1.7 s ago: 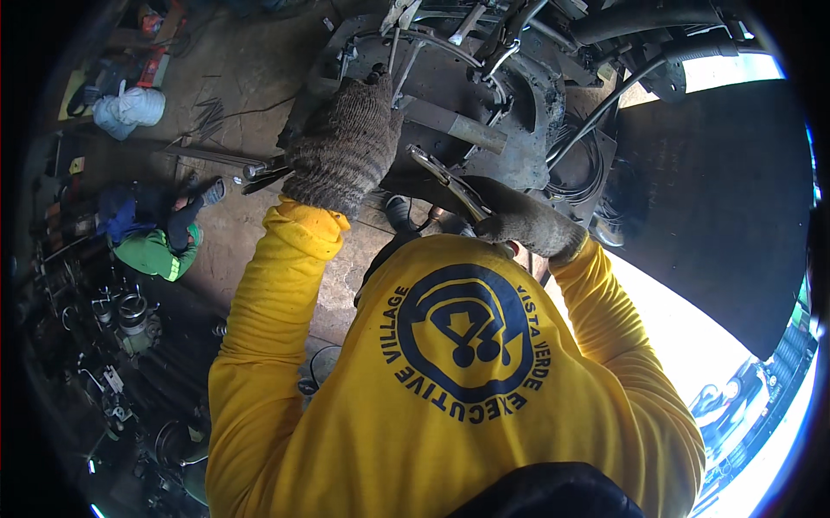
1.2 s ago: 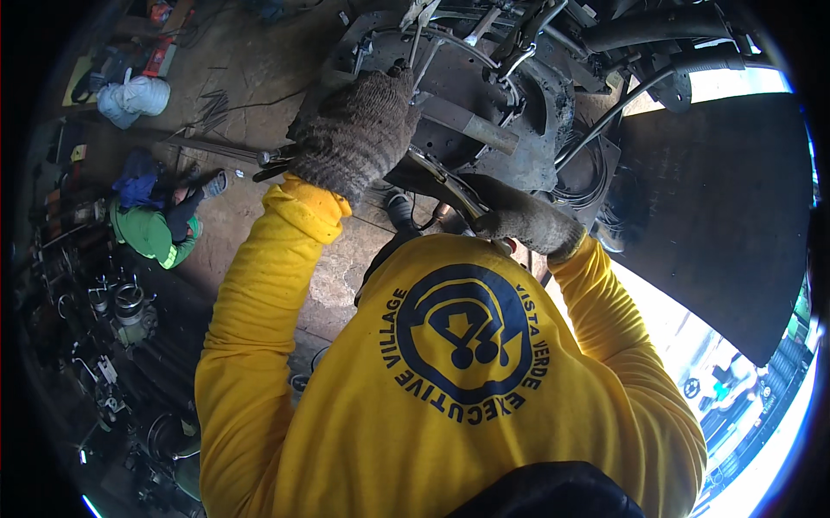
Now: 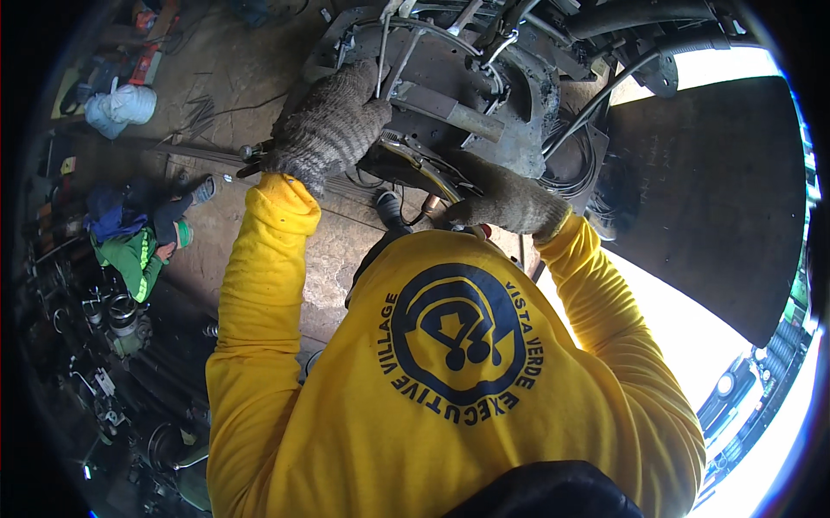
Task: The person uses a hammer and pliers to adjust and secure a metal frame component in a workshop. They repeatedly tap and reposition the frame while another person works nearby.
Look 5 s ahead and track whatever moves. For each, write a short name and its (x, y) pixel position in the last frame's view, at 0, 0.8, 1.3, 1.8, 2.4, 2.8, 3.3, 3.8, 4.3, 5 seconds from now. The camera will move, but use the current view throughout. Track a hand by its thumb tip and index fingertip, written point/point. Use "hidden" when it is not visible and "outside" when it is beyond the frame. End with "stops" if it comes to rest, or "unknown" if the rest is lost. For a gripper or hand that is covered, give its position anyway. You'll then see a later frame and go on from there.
locking pliers with yellow and red handle: (429, 168) (425, 166) (421, 183) (452, 200) (466, 181) (436, 171) (432, 167) (425, 165) stops
left hand: (384, 108)/(374, 74) (381, 106)/(377, 71) (389, 101)/(378, 71) (474, 196)/(466, 188) (413, 110)/(390, 114) (404, 72)/(382, 63) stops
right hand: (447, 219)/(442, 156) (442, 224)/(438, 157) (420, 213)/(433, 160) (465, 219)/(455, 172) (468, 232)/(464, 167) (444, 221)/(456, 158) (428, 216)/(450, 154) (420, 213)/(445, 158) (424, 200)/(450, 175) (435, 215)/(446, 166)

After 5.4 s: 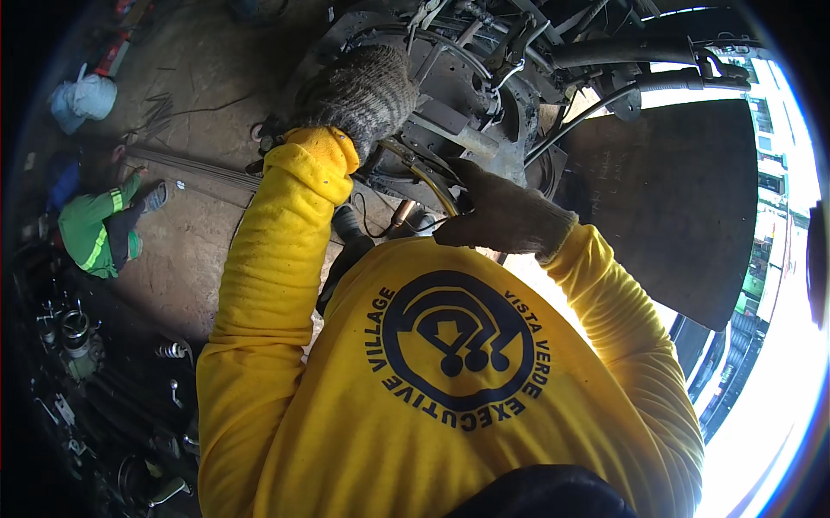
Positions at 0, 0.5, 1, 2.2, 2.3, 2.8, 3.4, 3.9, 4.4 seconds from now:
locking pliers with yellow and red handle: (429, 176) (429, 174) (430, 173) (441, 173) (449, 180) (460, 190) stops
metal-handled ball-peen hammer: hidden hidden hidden hidden hidden (536, 54) (536, 54) (515, 49) (491, 45)
left hand: (409, 81)/(387, 74) (406, 81)/(387, 74) (408, 79)/(389, 73) (427, 85)/(400, 73) (443, 149)/(422, 138) (440, 199)/(424, 191) (434, 187)/(445, 201) (425, 224)/(425, 212) (416, 250)/(410, 235)
right hand: (442, 237)/(448, 160) (442, 234)/(446, 160) (449, 234)/(456, 172) (449, 215)/(448, 185) (448, 215)/(447, 184) (528, 170)/(519, 154) (527, 85)/(533, 72) (511, 55)/(514, 47) (501, 52)/(497, 44)

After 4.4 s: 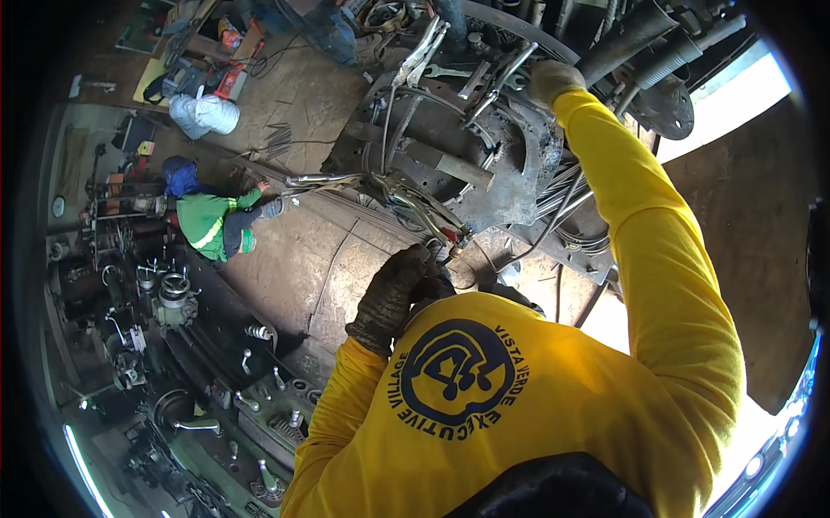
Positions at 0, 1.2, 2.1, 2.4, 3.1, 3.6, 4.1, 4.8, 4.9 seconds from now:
metal-handled ball-peen hammer: (529, 79) (575, 102) (371, 76) (346, 38) (350, 41) (328, 45) (360, 38) (552, 107) (565, 128)
left hand: (415, 263)/(424, 253) (425, 226)/(407, 196) (473, 220)/(481, 213) (474, 227)/(480, 216) (470, 224)/(472, 212) (472, 222)/(479, 213) (465, 222)/(473, 214) (411, 203)/(424, 180) (383, 170)/(386, 136)
right hand: (539, 85)/(539, 78) (566, 158)/(569, 143) (374, 47)/(357, 52) (352, 36)/(333, 46) (349, 30)/(348, 25) (327, 35)/(330, 33) (368, 27)/(369, 14) (550, 157)/(560, 139) (560, 178)/(567, 160)

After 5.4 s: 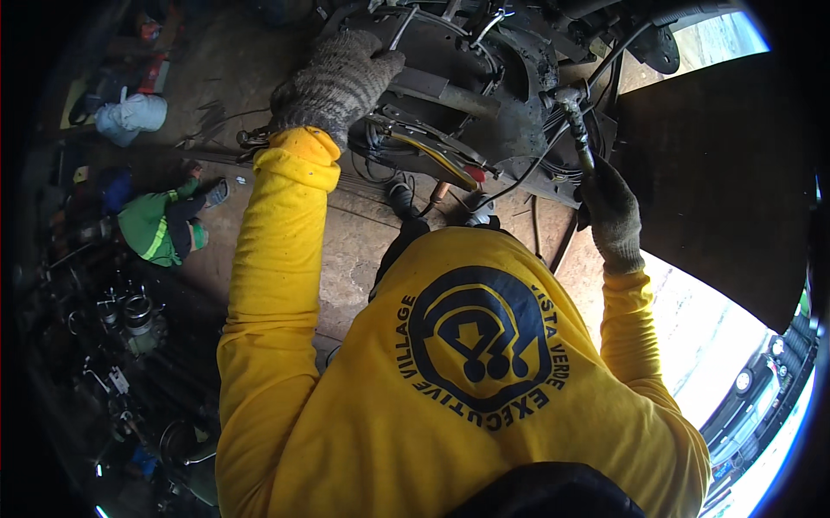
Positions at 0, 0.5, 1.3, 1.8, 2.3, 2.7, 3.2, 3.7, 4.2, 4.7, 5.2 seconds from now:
metal-handled ball-peen hammer: (580, 135) (571, 135) (540, 113) (536, 113) (535, 112) (534, 112) (546, 110) (520, 53) (436, 7) outside outside
left hand: (403, 58)/(376, 48) (388, 53)/(364, 45) (401, 55)/(370, 45) (400, 56)/(376, 51) (400, 58)/(375, 58) (392, 59)/(371, 45) (331, 47)/(334, 28) (441, 206)/(445, 185) (447, 167)/(467, 167) (461, 167)/(472, 164) (457, 169)/(472, 158)
right hand: (586, 177)/(584, 158) (580, 179)/(575, 158) (550, 157)/(545, 133) (549, 157)/(546, 135) (545, 155)/(544, 135) (545, 154)/(543, 134) (553, 151)/(552, 131) (540, 99)/(536, 70) (484, 24)/outside (485, 8)/outside (513, 4)/outside

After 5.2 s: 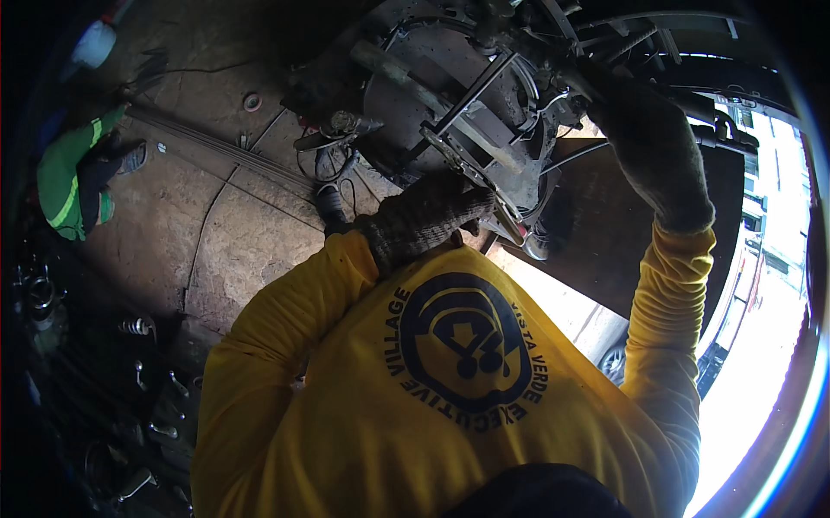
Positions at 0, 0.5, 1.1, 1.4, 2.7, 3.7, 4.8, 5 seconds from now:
metal-handled ball-peen hammer: (547, 54) (590, 104) (571, 165) (563, 181) (532, 148) (497, 115) (541, 162) (542, 161)
left hand: (483, 209)/(490, 200) (495, 209)/(481, 198) (471, 68)/(444, 34) (454, 58)/(431, 25) (466, 67)/(434, 41) (497, 98)/(490, 63) (332, 226)/(337, 206) (324, 233)/(330, 213)
right hand: (603, 109)/(579, 72) (596, 151)/(597, 121) (579, 211)/(582, 190) (570, 223)/(574, 203) (555, 173)/(541, 163) (516, 144)/(518, 125) (535, 231)/(555, 204) (495, 236)/(529, 210)

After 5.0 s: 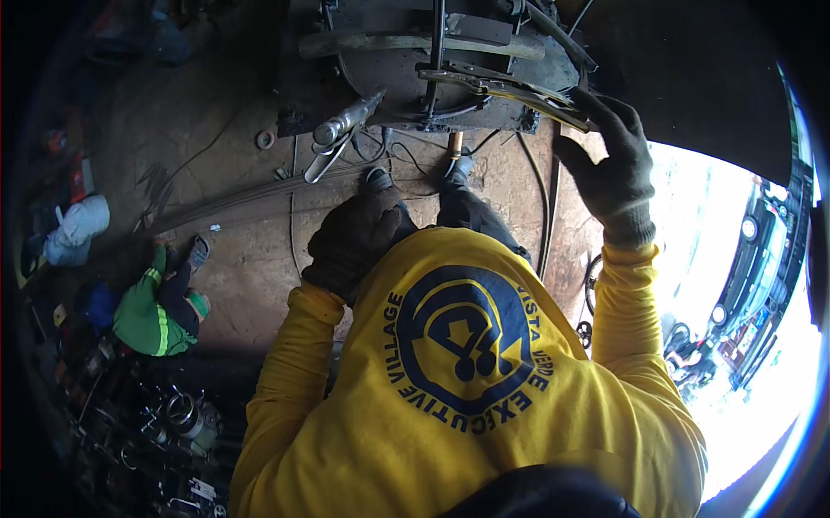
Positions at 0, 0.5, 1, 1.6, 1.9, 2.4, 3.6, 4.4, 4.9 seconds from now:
locking pliers with yellow and red handle: (508, 92) (502, 86) (502, 83) (503, 83) (502, 83) (505, 83) (503, 85) (527, 91) (527, 91)
metal-handled ball-peen hammer: (560, 36) (560, 36) (560, 36) (560, 36) (560, 36) (560, 36) (560, 36) (541, 20) (549, 19)
left hand: (395, 214)/(390, 193) (422, 203)/(419, 182) (510, 192)/(514, 168) (509, 191)/(510, 164) (534, 176)/(532, 138) (535, 191)/(529, 159) (518, 194)/(517, 164) (462, 211)/(462, 172) (488, 135)/(467, 56)
right hand: (558, 137)/(576, 94) (535, 115)/(555, 107) (528, 111)/(552, 101) (528, 112)/(551, 99) (528, 112)/(550, 98) (527, 112)/(548, 96) (523, 112)/(547, 94) (546, 20)/(560, 24) (566, 28)/(569, 36)

